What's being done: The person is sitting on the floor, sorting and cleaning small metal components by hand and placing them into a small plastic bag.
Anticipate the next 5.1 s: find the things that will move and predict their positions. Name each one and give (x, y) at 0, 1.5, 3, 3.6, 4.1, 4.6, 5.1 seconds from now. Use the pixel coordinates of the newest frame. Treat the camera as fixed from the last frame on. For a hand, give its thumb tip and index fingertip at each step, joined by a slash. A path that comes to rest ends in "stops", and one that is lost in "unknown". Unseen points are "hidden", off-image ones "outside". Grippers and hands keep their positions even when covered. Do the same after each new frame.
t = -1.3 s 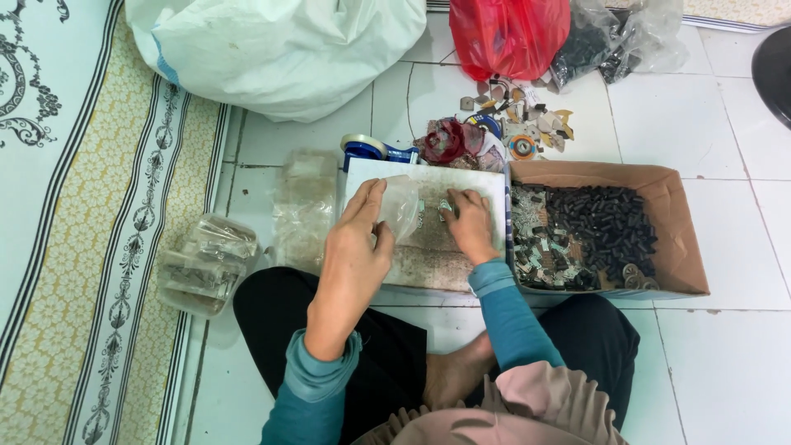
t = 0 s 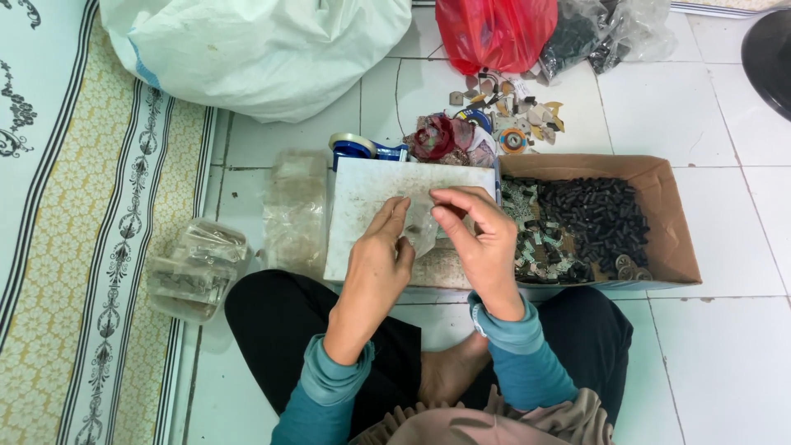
small clear plastic bag: (419, 227) (410, 219) (407, 208) (400, 201) (409, 208) (422, 219) (407, 205)
small silver metal plate: hidden hidden hidden hidden (444, 224) (433, 203) hidden
left hand: (404, 243)/(406, 198) (394, 242)/(395, 194) (394, 227)/(391, 181) (384, 220)/(383, 168) (395, 229)/(393, 174) (409, 234)/(407, 191) (392, 224)/(390, 172)
right hand: (431, 210)/(432, 192) (464, 209)/(470, 186) (434, 186)/(440, 180) (438, 230)/(433, 219) (445, 223)/(445, 217) (445, 203)/(445, 194) (450, 223)/(452, 213)

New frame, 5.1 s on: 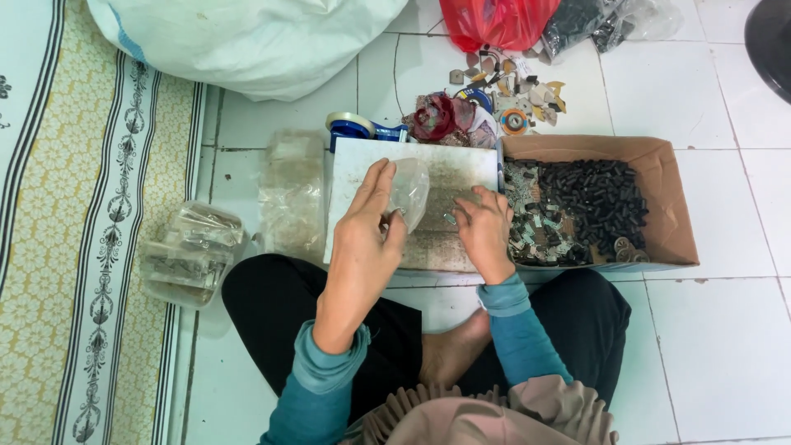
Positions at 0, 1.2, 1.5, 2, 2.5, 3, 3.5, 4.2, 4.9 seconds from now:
small clear plastic bag: (409, 194) (397, 208) (367, 198) (383, 200) (411, 209) (417, 215) (395, 204) (393, 196) (385, 197)
small silver metal plate: hidden hidden hidden hidden hidden hidden hidden (429, 214) (420, 187)
left hand: (393, 213)/(391, 159) (379, 226)/(374, 173) (354, 221)/(345, 158) (368, 223)/(363, 162) (396, 223)/(395, 177) (404, 234)/(403, 182) (376, 218)/(372, 159) (379, 217)/(375, 158) (371, 219)/(365, 161)
right hand: (453, 211)/(455, 201) (436, 184)/(428, 172) (411, 194)/(409, 174) (420, 209)/(414, 205) (456, 211)/(455, 204) (473, 202)/(471, 195) (441, 184)/(443, 176) (427, 217)/(431, 212) (414, 191)/(415, 181)

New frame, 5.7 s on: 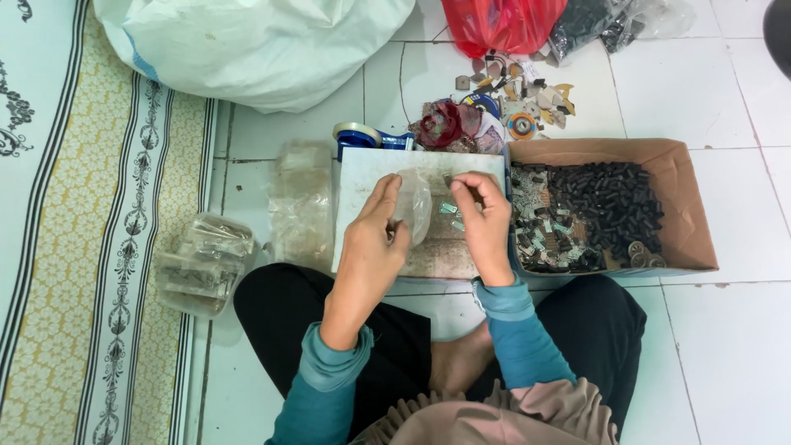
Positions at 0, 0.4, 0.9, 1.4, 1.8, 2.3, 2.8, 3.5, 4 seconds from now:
small clear plastic bag: (413, 206) (422, 204) (426, 209) (437, 221) (439, 226) (428, 212) (431, 208) (427, 210) (421, 208)
small silver metal plate: (457, 225) (457, 225) (459, 225) (467, 216) (438, 212) hidden hidden hidden hidden
left hand: (399, 222)/(397, 171) (409, 225)/(404, 166) (415, 223)/(412, 174) (421, 234)/(420, 188) (427, 236)/(426, 189) (414, 226)/(414, 177) (415, 226)/(417, 169) (413, 223)/(410, 175) (408, 223)/(406, 176)
right hand: (456, 185)/(451, 182) (475, 174)/(469, 163) (461, 233)/(465, 224) (469, 222)/(471, 224) (454, 205)/(449, 196) (469, 218)/(474, 205) (466, 219)/(470, 217) (460, 190)/(454, 175) (462, 219)/(467, 214)

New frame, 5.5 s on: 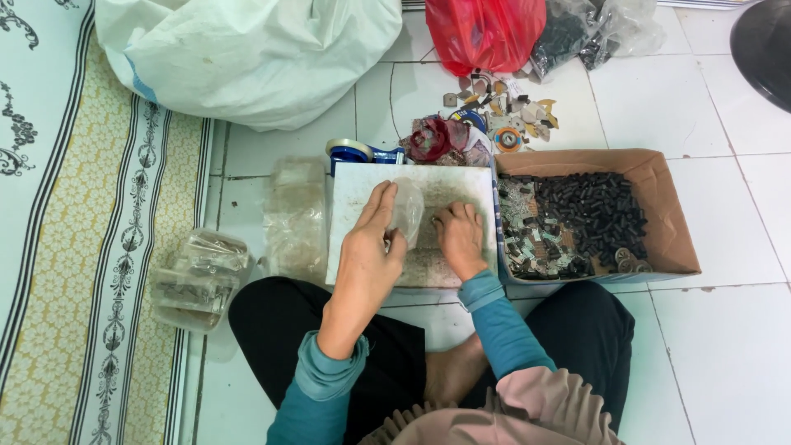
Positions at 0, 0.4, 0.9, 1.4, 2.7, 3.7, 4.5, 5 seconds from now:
small clear plastic bag: (408, 214) (410, 219) (422, 215) (414, 212) (408, 226) (428, 240) (423, 230) (416, 236)
small silver metal plate: hidden (443, 219) (461, 192) hidden hidden hidden hidden hidden
left hand: (396, 230)/(392, 179) (395, 228)/(393, 182) (407, 233)/(407, 181) (401, 234)/(399, 175) (397, 234)/(396, 183) (411, 238)/(403, 234) (405, 234)/(395, 236) (395, 231)/(388, 232)
right hand: (435, 222)/(436, 217) (448, 223)/(447, 218) (466, 193)/(464, 184) (450, 200)/(448, 190) (425, 205)/(403, 197) (455, 205)/(448, 221) (449, 239)/(453, 225) (430, 232)/(429, 212)

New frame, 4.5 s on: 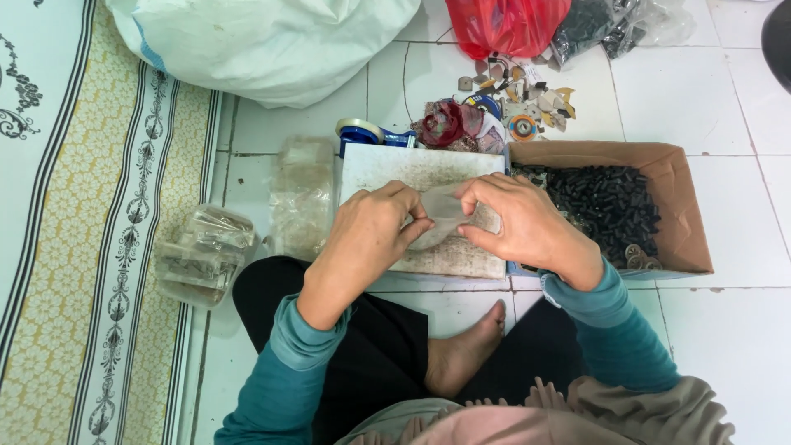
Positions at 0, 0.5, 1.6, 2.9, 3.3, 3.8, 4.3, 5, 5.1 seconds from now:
small clear plastic bag: (442, 220) (434, 226) (436, 176) (433, 242) (432, 239) (433, 230) (433, 221) stops
left hand: (423, 224)/(414, 225) (414, 220)/(406, 221) (402, 211)/(402, 203) (422, 221)/(425, 197) (422, 221)/(428, 200) (421, 222)/(428, 201) (417, 219)/(424, 213) (413, 221)/(420, 221) (415, 222)/(423, 223)
right hand: (468, 231)/(473, 216) (448, 222)/(448, 202) (454, 161)/(462, 167) (440, 231)/(443, 216) (433, 237)/(432, 219) (441, 223)/(442, 204) (457, 217)/(443, 212) (455, 215)/(436, 216) (455, 215)/(430, 218)

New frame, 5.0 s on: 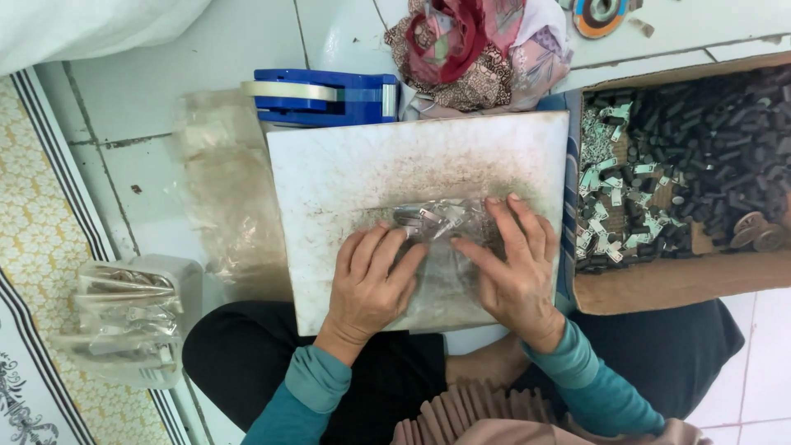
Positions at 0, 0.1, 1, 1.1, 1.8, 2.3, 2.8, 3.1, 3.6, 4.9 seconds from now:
small clear plastic bag: (439, 255) (438, 254) (441, 257) (442, 260) (448, 273) (447, 303) (468, 283) (464, 258) (466, 299) (454, 260)
left hand: (411, 259)/(424, 246) (414, 265)/(429, 252) (413, 260)/(424, 251) (412, 259)/(427, 247) (418, 279)/(428, 271) (413, 303)/(429, 294) (418, 331)/(466, 327) (450, 344)/(478, 329) (450, 371)/(467, 333) (473, 307)/(467, 263)
right hand: (484, 244)/(450, 240) (484, 247)/(440, 245) (500, 245)/(459, 239) (496, 248)/(455, 243) (508, 254)/(468, 261) (501, 300)/(471, 286) (538, 341)/(510, 321) (528, 321)/(493, 313) (503, 338)/(491, 314) (496, 297)/(491, 283)

